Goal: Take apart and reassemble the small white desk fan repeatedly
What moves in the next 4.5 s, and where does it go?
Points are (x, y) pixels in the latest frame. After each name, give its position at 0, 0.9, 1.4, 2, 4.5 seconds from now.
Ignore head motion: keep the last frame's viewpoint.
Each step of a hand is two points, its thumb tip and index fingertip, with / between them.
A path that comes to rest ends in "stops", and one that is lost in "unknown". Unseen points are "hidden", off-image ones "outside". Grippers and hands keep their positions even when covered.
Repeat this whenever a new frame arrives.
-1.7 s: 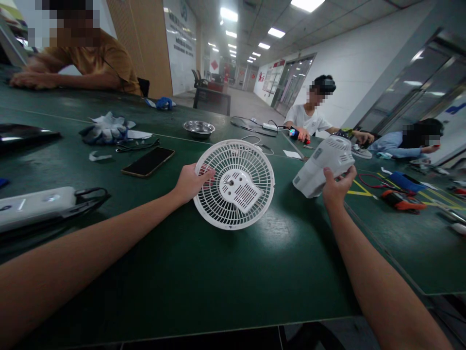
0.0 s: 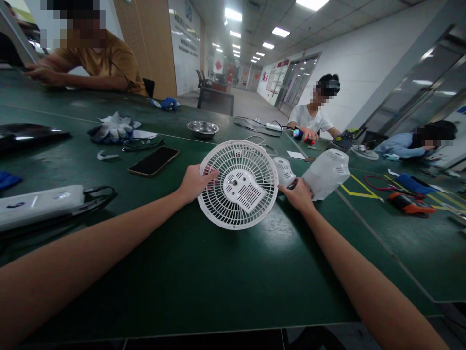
white round fan grille with motor: (238, 185) (249, 175) (232, 201) (233, 201) (229, 218)
white vented motor cover: (284, 173) (282, 173) (282, 173) (278, 173) (250, 187)
left hand: (219, 171)/(217, 172) (206, 154)/(213, 168) (221, 171)/(224, 177) (220, 173)/(222, 172) (239, 203)/(240, 184)
right hand: (278, 184)/(291, 179) (272, 182)/(268, 172) (255, 212)/(261, 180) (277, 186)/(289, 165) (253, 206)/(258, 167)

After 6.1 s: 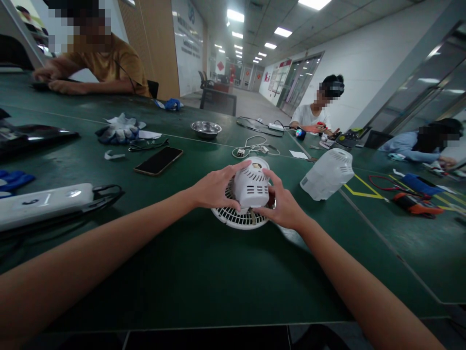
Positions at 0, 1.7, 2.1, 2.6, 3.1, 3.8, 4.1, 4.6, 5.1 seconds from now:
white round fan grille with motor: (240, 211) (249, 183) (244, 179) stops
stack of white vented motor covers: (328, 174) (328, 174) (334, 171) (325, 170) (325, 169) (322, 168) (339, 158) (311, 161) (323, 166)
white vented motor cover: (252, 185) hidden (292, 182) (292, 182) (292, 182) (292, 182) (292, 182) (292, 182) hidden
left hand: (242, 210)/(248, 163) (231, 178)/(226, 179) (225, 176)/(222, 176) stops

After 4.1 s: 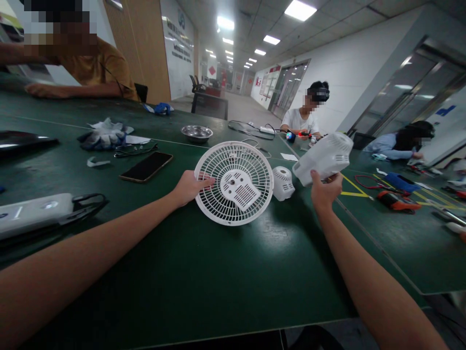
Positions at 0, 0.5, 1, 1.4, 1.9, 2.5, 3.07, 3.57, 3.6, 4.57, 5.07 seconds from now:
white round fan grille with motor: (234, 184) (234, 184) (235, 184) (235, 183) (235, 182) (235, 183) (243, 181) (227, 202) stops
stack of white vented motor covers: (323, 159) (297, 163) (309, 167) (318, 170) (311, 174) stops
white vented motor cover: hidden hidden hidden (331, 158) (308, 154) (269, 173) (269, 173) (268, 172) (268, 172) (261, 176) (269, 170)
right hand: (311, 171)/(327, 168) (288, 175)/(302, 170) unknown

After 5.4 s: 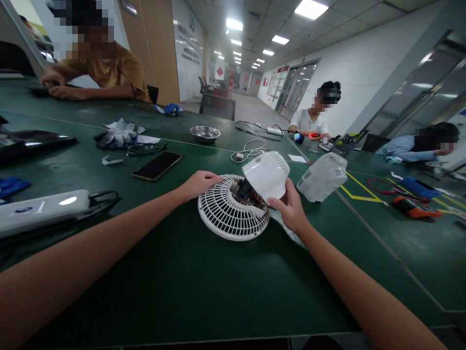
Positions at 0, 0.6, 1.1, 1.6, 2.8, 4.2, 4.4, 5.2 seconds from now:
white round fan grille with motor: (234, 206) (231, 220) (230, 223) (230, 225) (240, 218) (241, 205) (240, 205) (252, 190)
white vented motor cover: (267, 176) (252, 189) (251, 190) (251, 193) (250, 190) (260, 183) (260, 184) (278, 184)
left hand: (224, 179)/(223, 182) (243, 207)/(242, 183) (240, 208)/(244, 187) (239, 210)/(243, 188) (241, 214)/(248, 171) (221, 175)/(222, 171) (223, 176)/(225, 175) (230, 183)/(227, 184)
right hand: (267, 198)/(272, 177) (260, 210)/(263, 177) (259, 211)/(260, 180) (256, 212)/(258, 181) (256, 217)/(259, 178) (266, 204)/(275, 169) (261, 207)/(273, 171) unknown

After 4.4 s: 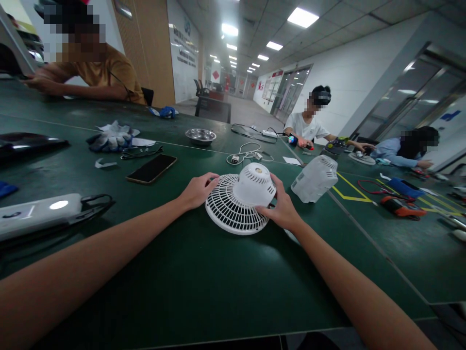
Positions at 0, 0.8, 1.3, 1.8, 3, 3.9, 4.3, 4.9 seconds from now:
white round fan grille with motor: (236, 206) (247, 191) (234, 183) (233, 184) (233, 182) (234, 183) (235, 183) hidden
white vented motor cover: (255, 185) (273, 184) (282, 184) (282, 184) hidden hidden hidden hidden
white vented motor cover: hidden hidden hidden hidden (325, 159) (276, 175) (274, 177) hidden
left hand: (218, 178)/(220, 177) (226, 184)/(223, 185) (218, 180)/(214, 181) (218, 180)/(214, 179) (216, 180)/(214, 179) (217, 180)/(215, 179) (217, 179)/(214, 180) (205, 162)/(214, 175)

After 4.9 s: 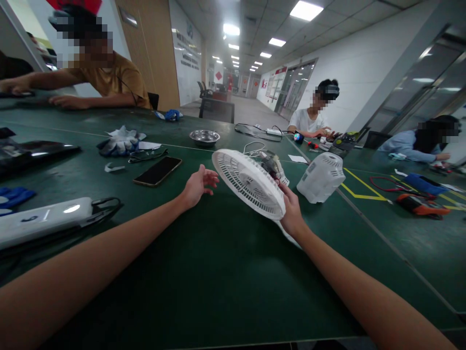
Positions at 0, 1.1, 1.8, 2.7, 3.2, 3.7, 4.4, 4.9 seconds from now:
white round fan grille with motor: hidden (232, 208) (232, 213) (230, 220) (231, 222) (230, 221) (239, 220) (238, 222)
white vented motor cover: hidden (273, 178) (255, 179) (251, 188) (250, 190) (249, 189) (249, 191) (247, 195)
left hand: (209, 163)/(218, 176) (220, 181)/(224, 184) (233, 185)/(240, 173) (242, 205)/(239, 186) (240, 206)/(241, 184) (239, 208)/(241, 185) (241, 221)/(246, 163) (239, 219)/(246, 170)

